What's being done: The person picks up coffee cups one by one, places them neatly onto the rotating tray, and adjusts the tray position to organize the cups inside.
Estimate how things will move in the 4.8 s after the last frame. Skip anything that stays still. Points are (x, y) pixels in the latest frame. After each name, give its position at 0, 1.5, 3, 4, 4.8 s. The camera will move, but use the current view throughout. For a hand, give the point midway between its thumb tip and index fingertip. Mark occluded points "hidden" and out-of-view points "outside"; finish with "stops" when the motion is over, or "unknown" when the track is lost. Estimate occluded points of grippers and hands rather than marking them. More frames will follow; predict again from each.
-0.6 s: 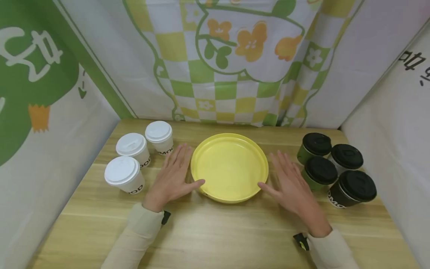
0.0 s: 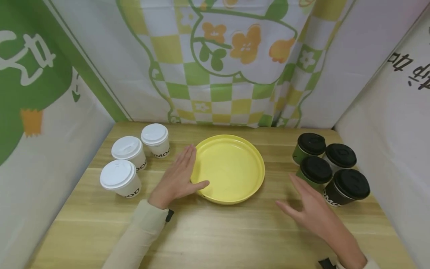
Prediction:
green cup with black lid: (313, 174) (313, 174) (303, 166) (270, 156) (232, 157)
right hand: (276, 185) (301, 183) (290, 169) (257, 158) (221, 162)

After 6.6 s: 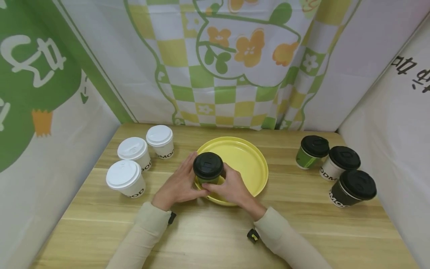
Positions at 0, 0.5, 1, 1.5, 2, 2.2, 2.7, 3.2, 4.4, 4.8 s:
right hand: (200, 174) (212, 173) (247, 171) (282, 165) (326, 166) (342, 168) (362, 178) (356, 186) (339, 191) (332, 188)

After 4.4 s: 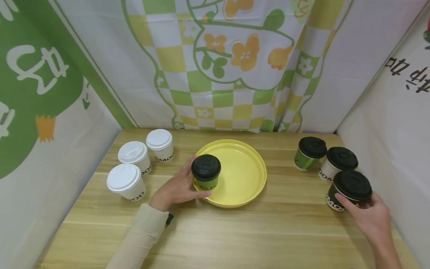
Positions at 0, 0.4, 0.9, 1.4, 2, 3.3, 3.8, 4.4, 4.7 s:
green cup with black lid: (206, 172) (205, 170) (206, 170) (205, 169) (205, 169) (204, 161) stops
black cup with black lid: (349, 191) (341, 189) (330, 186) (314, 178) (289, 166) (229, 177) (223, 181) stops
right hand: (338, 191) (330, 189) (319, 184) (303, 176) (279, 165) (222, 177) (216, 180) (213, 182) (216, 181)

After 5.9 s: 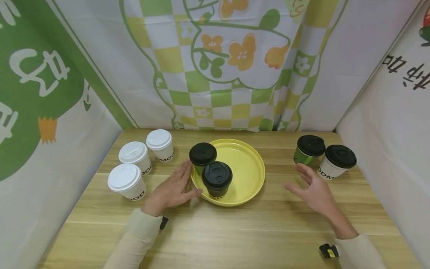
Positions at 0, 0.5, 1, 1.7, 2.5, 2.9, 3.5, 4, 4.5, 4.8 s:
green cup with black lid: (203, 159) (203, 158) (204, 156) (207, 150) (208, 148) (208, 147) (212, 144) stops
black cup with black lid: (217, 179) (216, 179) (215, 178) (209, 174) (207, 172) (207, 172) (204, 167) stops
green cup with black lid: (308, 151) (308, 151) (308, 151) (308, 151) (308, 148) (306, 148) (293, 147) (269, 150) (251, 155) (242, 160)
right hand: (284, 172) (300, 170) (298, 165) (295, 160) (295, 149) (294, 148) (281, 149) (257, 154) (240, 162) (231, 166)

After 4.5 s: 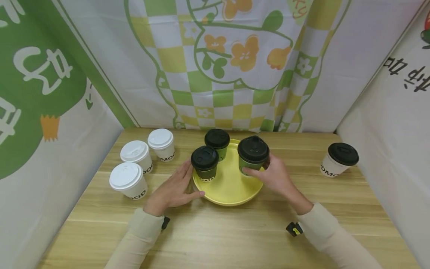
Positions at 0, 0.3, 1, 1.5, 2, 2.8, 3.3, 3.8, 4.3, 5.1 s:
green cup with black lid: (253, 155) (244, 160) (228, 178) (223, 182) (223, 182) (225, 182) (224, 182) (224, 182) (224, 182) (218, 180)
right hand: (241, 162) (232, 166) (217, 181) (214, 187) (214, 186) (219, 186) (243, 179) (279, 176) (310, 179) (335, 174)

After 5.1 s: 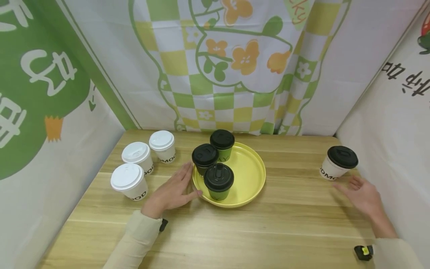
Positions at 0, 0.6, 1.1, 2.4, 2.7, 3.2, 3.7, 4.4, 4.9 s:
green cup with black lid: (218, 182) (216, 180) (211, 177) stops
white cup with black lid: (339, 163) (339, 163) (339, 162) (326, 159) (314, 159) (295, 156) (276, 156) (249, 167) (241, 178)
right hand: (334, 177) (329, 168) (325, 168) (312, 163) (299, 162) (281, 158) (263, 161) (238, 173) (230, 182)

